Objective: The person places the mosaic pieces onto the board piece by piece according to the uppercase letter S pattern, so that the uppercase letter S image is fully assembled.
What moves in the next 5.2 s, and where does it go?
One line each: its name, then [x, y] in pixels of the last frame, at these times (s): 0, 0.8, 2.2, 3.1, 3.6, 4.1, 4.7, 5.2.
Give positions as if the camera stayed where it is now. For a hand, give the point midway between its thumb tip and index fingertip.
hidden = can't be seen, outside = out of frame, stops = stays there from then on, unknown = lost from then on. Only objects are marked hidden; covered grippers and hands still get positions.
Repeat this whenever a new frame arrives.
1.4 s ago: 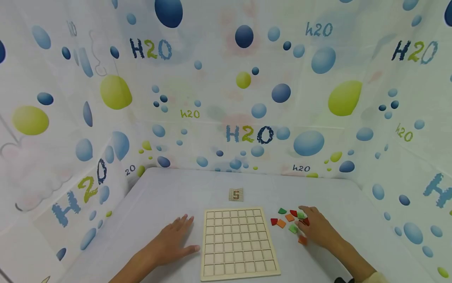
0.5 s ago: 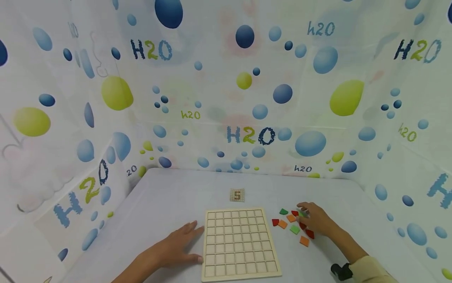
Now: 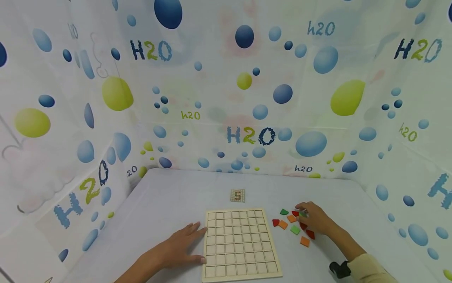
red quarter-circle mosaic piece: [295, 213] [295, 213] [294, 212] [269, 210] [251, 217] [246, 219] stops
right hand: [290, 214] [289, 215] [288, 214] [263, 213] [244, 220] [239, 222] stops

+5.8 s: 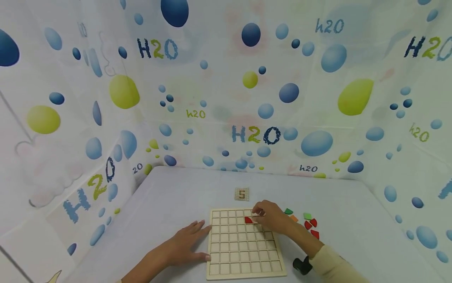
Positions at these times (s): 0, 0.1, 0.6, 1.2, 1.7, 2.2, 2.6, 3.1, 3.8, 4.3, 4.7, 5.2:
orange square mosaic piece: [294, 219] [294, 219] [294, 219] [292, 220] [292, 219] [291, 217] [287, 215] [265, 213] [242, 217] stops
right hand: [248, 216] [254, 213] [282, 211] [285, 219] [283, 220] [282, 218] [278, 216] [258, 215] [236, 222] stops

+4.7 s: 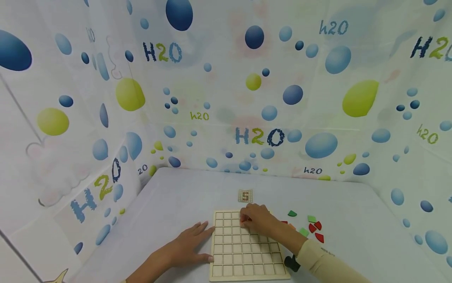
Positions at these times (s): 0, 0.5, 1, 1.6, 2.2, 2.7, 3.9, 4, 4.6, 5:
dark green quarter-circle mosaic piece: [292, 214] [292, 214] [293, 214] [293, 213] [292, 214] [293, 216] [281, 210] [277, 210] [243, 216] [237, 220]
right hand: [236, 224] [236, 224] [256, 211] [286, 215] [286, 217] [286, 215] [274, 212] [270, 212] [236, 218] [230, 223]

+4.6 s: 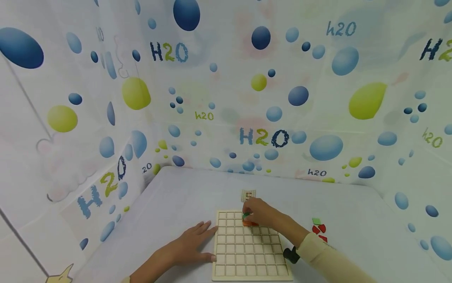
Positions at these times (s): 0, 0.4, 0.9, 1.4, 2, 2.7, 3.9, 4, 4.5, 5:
dark green quarter-circle mosaic piece: [246, 216] [240, 220] [238, 222] stops
light green square mosaic piece: [316, 221] [316, 221] [316, 221] [316, 221] [316, 220] [316, 220] [313, 218] [312, 218] [298, 215] [269, 217]
right hand: [239, 218] [233, 223] [232, 225] [234, 226] [266, 208] [309, 219] [305, 218] [304, 218] [289, 216] [262, 217]

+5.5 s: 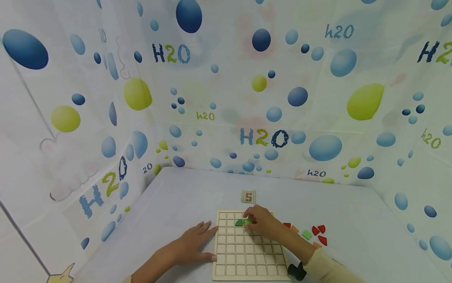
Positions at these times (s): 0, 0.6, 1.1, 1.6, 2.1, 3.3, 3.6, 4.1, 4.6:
light green square mosaic piece: [247, 221] [239, 230] stops
right hand: [239, 223] [232, 233] [233, 233] [233, 234] [257, 217] [280, 227] stops

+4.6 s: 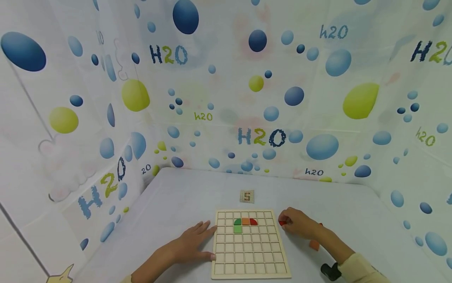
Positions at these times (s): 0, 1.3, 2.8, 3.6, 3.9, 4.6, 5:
red quarter-circle mosaic piece: [282, 222] [245, 230] [237, 237] stops
right hand: [276, 225] [238, 233] [230, 242] [237, 238] [252, 229] [284, 224] [285, 230]

